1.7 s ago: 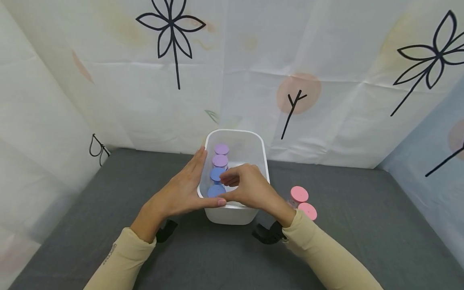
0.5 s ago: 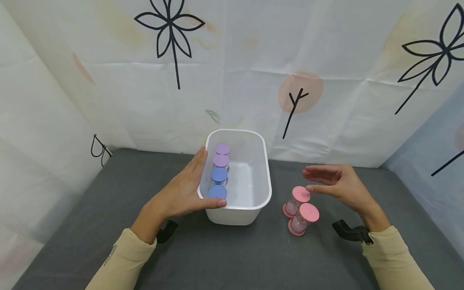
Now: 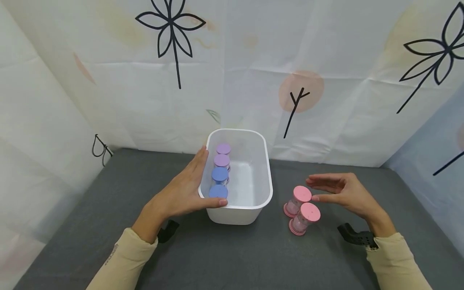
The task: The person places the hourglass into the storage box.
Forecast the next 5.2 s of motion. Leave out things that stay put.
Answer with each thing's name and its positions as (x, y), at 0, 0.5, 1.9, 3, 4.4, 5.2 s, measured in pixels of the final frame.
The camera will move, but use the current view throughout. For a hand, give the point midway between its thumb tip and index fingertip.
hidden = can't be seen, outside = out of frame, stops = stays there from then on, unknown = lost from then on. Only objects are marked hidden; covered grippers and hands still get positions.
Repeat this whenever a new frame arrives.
pink hourglass: (297, 201) (297, 201) (296, 188) (312, 178) (243, 150) (238, 162)
right hand: (313, 189) (309, 192) (303, 184) (317, 171) (237, 142) (234, 156)

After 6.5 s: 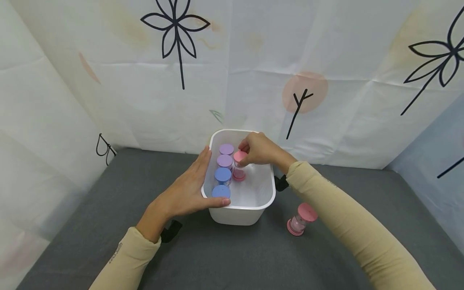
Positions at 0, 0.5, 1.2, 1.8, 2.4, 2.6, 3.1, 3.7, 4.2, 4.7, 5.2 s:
pink hourglass: (302, 219) (302, 219) (302, 219) (302, 219) (302, 219) (302, 219) (302, 219) (302, 219) (302, 215) (310, 203) (309, 183)
right hand: (236, 159) (247, 144) (296, 159) (309, 193) (310, 204) (308, 206) (304, 215) (304, 215) (305, 211) (316, 197) (312, 174)

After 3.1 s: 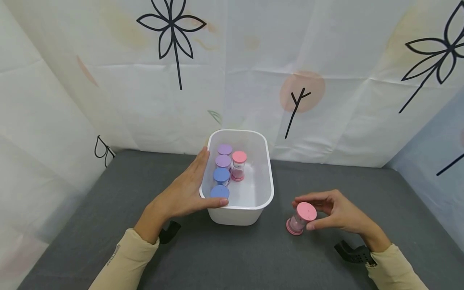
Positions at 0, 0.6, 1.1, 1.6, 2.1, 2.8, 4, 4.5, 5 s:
pink hourglass: (301, 218) (301, 218) (300, 215) (309, 202) (307, 182) (250, 173) (241, 191) stops
right hand: (302, 214) (303, 215) (303, 211) (314, 196) (310, 173) (243, 165) (235, 187) (235, 187) (236, 191)

